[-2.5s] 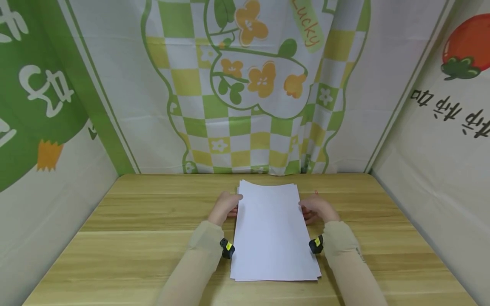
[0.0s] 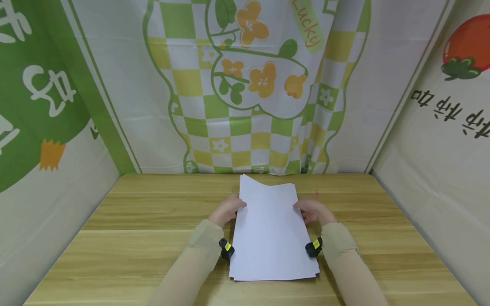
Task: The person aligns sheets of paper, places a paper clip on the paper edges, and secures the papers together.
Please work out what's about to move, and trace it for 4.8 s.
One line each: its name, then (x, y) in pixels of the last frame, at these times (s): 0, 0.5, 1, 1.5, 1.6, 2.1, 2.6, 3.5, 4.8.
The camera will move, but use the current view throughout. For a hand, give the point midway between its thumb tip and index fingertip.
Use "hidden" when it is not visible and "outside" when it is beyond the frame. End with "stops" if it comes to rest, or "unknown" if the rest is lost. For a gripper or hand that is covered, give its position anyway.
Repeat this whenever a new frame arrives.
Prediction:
stack of white paper sheets: (271, 229) (270, 228) (269, 225) (269, 220) (269, 219) (268, 214) (267, 209) (269, 198) (269, 184)
left hand: (238, 200) (236, 201) (234, 200) (234, 194) (234, 193) (234, 186) (232, 182) (234, 176) (232, 170)
right hand: (286, 206) (288, 208) (287, 205) (288, 198) (289, 196) (289, 192) (290, 187) (294, 180) (296, 172)

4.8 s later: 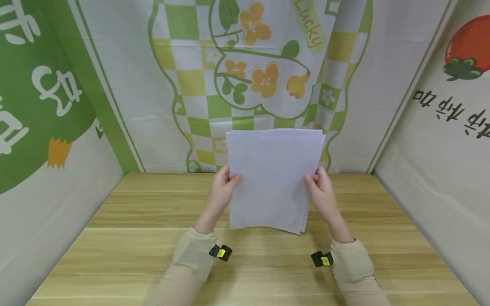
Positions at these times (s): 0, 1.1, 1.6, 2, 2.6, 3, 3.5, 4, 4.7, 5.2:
left hand: (235, 169) (233, 171) (233, 175) (235, 177) (234, 177) (234, 176) (234, 178) (235, 180) (235, 182) (236, 185)
right hand: (298, 172) (296, 172) (295, 176) (294, 177) (293, 176) (293, 174) (292, 177) (289, 181) stops

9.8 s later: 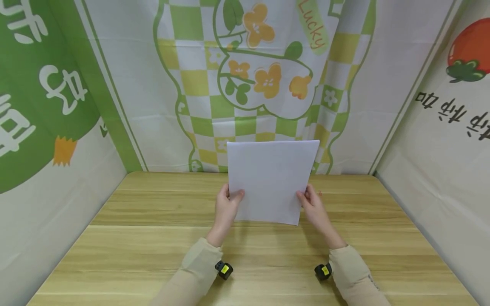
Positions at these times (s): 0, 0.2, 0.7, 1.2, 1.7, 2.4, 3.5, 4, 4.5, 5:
left hand: (235, 185) (235, 183) (235, 183) (235, 183) (234, 179) (234, 177) (233, 172) (233, 169) (234, 165) (233, 164)
right hand: (290, 187) (290, 187) (291, 188) (292, 184) (293, 180) (293, 177) (294, 173) (297, 167) (298, 164) (297, 162)

